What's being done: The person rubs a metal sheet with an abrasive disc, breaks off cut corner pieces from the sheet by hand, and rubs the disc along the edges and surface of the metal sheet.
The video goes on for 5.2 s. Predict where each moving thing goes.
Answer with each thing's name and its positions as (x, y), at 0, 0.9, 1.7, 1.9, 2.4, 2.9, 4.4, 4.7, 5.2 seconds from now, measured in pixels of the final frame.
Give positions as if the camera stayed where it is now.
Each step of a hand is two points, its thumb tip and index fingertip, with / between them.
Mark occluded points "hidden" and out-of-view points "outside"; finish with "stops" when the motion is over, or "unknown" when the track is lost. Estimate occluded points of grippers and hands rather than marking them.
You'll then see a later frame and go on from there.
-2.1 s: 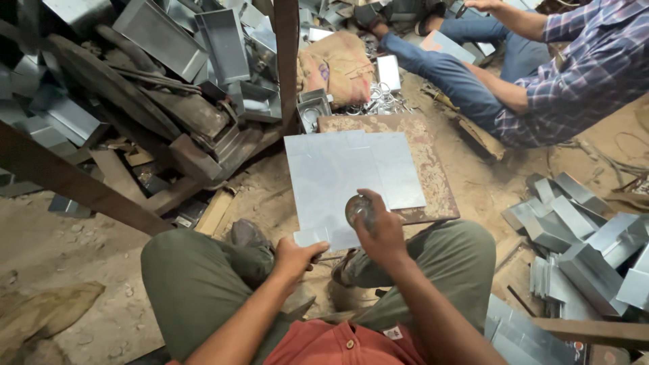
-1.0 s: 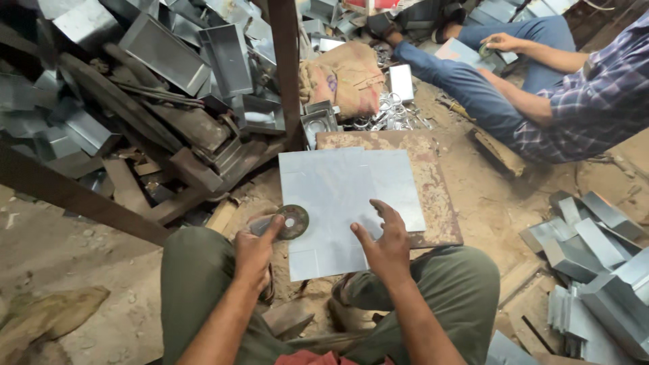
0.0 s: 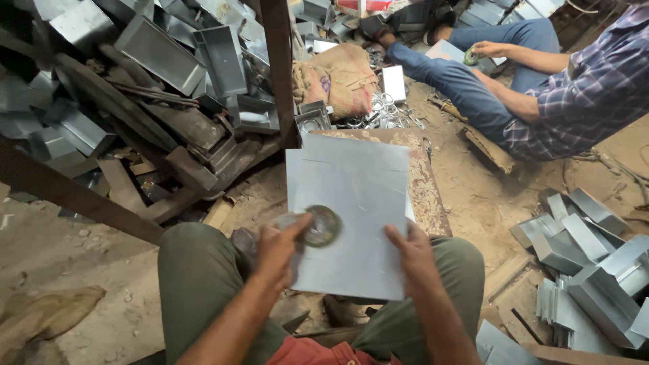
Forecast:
round abrasive disc: (320, 226) (290, 231) (292, 221) (288, 217) (285, 212) (285, 212) (282, 215) (299, 227) (350, 207)
flat grey metal sheet: (353, 216) outside hidden hidden hidden hidden hidden hidden hidden
small grey metal piece: (288, 221) (259, 234) (267, 217) (262, 214) (260, 210) (259, 208) (255, 213) (271, 219) hidden
left hand: (308, 218)/(308, 219) (276, 223)/(278, 220) (283, 213)/(283, 211) (276, 211)/(279, 206) (275, 206)/(278, 204) (273, 203)/(274, 201) (268, 208)/(273, 208) (287, 218)/(279, 200) (295, 218)/(282, 195)
right hand: (387, 229)/(386, 219) outside (399, 232)/(407, 216) (375, 211)/(388, 186) (375, 205)/(393, 182) (390, 194)/(409, 179) (381, 198)/(397, 178) (319, 243)/(320, 212) (354, 209)/(353, 212)

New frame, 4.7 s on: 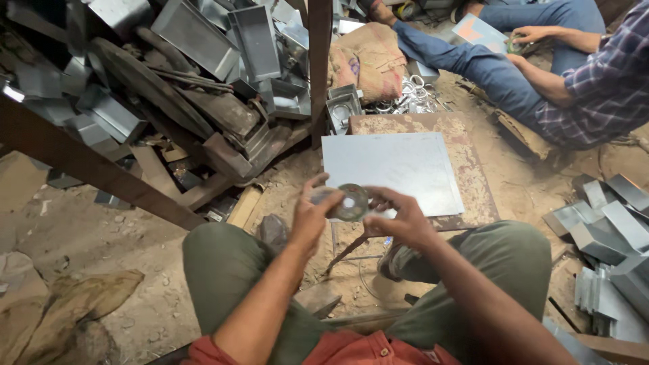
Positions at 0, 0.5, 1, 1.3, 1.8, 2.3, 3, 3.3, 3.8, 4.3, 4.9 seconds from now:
round abrasive disc: (350, 203) (401, 183) (395, 194) (398, 193) (394, 197) (396, 197) (400, 195) (397, 196) (397, 196) (398, 196) (399, 191)
left hand: (339, 194)/(328, 178) (344, 195)/(329, 173) (344, 217)/(337, 221) (338, 221)/(332, 224) (336, 218)/(329, 217) (337, 220)/(331, 219) (350, 240)/(337, 207) (346, 236)/(337, 210) (345, 236)/(337, 206) (343, 237)/(336, 207) (351, 233)/(332, 219)
right hand: (371, 219)/(370, 188) (405, 185)/(404, 188) (401, 194)/(403, 197) (402, 194)/(407, 196) (397, 198)/(402, 200) (399, 198)/(404, 198) (403, 195)/(407, 197) (401, 197)/(407, 196) (401, 196)/(407, 195) (401, 196)/(408, 197) (403, 192)/(409, 192)

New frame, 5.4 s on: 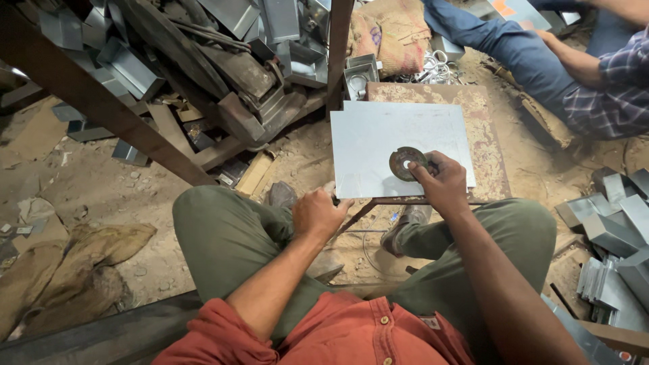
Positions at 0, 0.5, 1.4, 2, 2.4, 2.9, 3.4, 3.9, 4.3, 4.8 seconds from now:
round abrasive disc: (408, 164) (408, 165) (412, 166) (411, 165) (408, 169) (401, 172) (387, 174) (393, 165) (373, 176) (366, 179)
left hand: (353, 201)/(337, 188) (353, 202)/(338, 192) (353, 204)/(336, 201) (349, 208)/(333, 207) (334, 172)/(344, 184) (357, 185)/(359, 189) (352, 183)/(355, 186) (349, 184)/(352, 186) (352, 184)/(355, 185) (351, 182)/(354, 178)
right hand: (411, 164)/(417, 165) (412, 164)/(418, 166) (416, 166)/(423, 166) (416, 166)/(422, 167) (413, 170)/(420, 170) (405, 173)/(412, 173) (390, 172)/(395, 165) (396, 161)/(403, 155) (373, 172)/(372, 152) (357, 176)/(367, 155)

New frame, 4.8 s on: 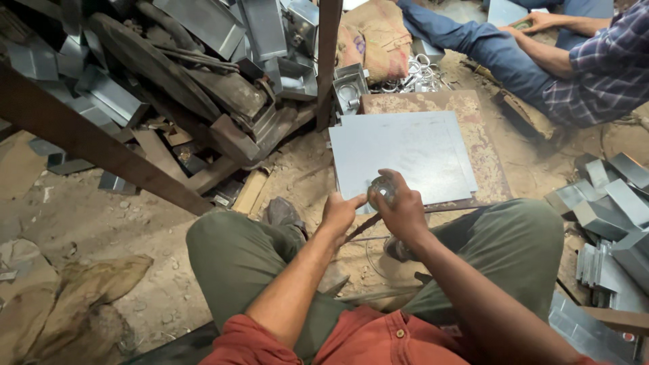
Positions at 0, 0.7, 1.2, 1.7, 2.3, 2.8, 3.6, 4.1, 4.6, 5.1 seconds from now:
round abrasive disc: (382, 193) (380, 181) (380, 197) (472, 184) (432, 218) (442, 194) (449, 169) (393, 198) (394, 200) (363, 180)
flat grey metal sheet: (399, 165) (397, 166) (395, 165) (397, 169) (386, 177) (383, 171) (382, 166) stops
left hand: (364, 195)/(366, 190) (366, 198)/(366, 195) (363, 196)/(364, 193) (361, 200)/(361, 194) (352, 205)/(355, 201) (350, 202)/(352, 200) (348, 197)/(350, 193) stops
right hand: (373, 190)/(381, 169) (373, 176)/(381, 163) (371, 197)/(378, 182) (462, 178)/(479, 160) (421, 220)/(421, 192) (444, 182)/(445, 166) (439, 169)/(448, 143) (384, 199)/(388, 176) (386, 199)/(392, 177) (354, 179)/(358, 163)

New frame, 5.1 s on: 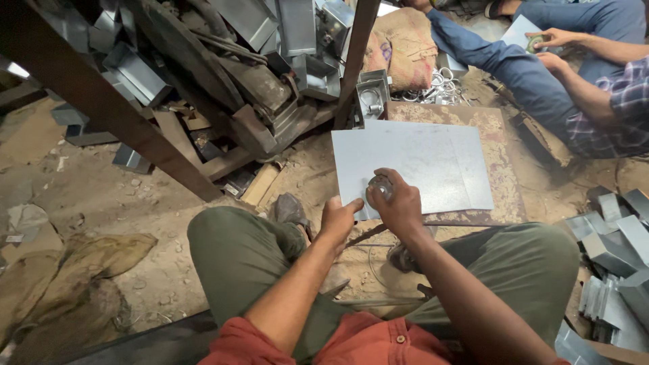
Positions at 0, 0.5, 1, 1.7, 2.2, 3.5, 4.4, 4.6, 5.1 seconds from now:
round abrasive disc: (380, 190) (380, 191) (380, 203) (381, 188) (379, 187) (381, 191) (377, 168) (369, 166) (364, 169)
right hand: (371, 187)/(377, 171) (371, 185)/(379, 173) (374, 195)/(383, 183) (374, 184)/(381, 173) (372, 181)/(379, 169) (376, 185)/(382, 173) (376, 171)/(378, 139) (366, 177)/(361, 157) (360, 182)/(353, 162)

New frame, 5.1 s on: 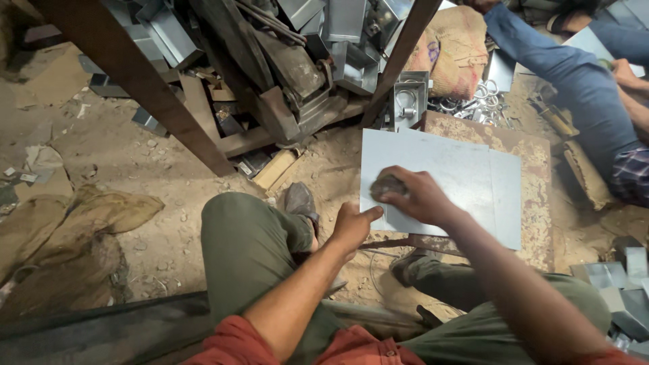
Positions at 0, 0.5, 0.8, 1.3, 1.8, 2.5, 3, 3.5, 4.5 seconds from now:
round abrasive disc: (388, 188) (367, 187) (385, 192) (364, 189) (370, 190) (365, 191) (408, 203) (401, 227) (401, 208)
right hand: (381, 201)/(378, 178) (365, 198)/(366, 181) (380, 199)/(379, 182) (363, 198)/(365, 186) (365, 198)/(369, 185) (366, 197)/(369, 187) (397, 207)/(410, 182) (394, 225)/(405, 206) (393, 200)/(405, 187)

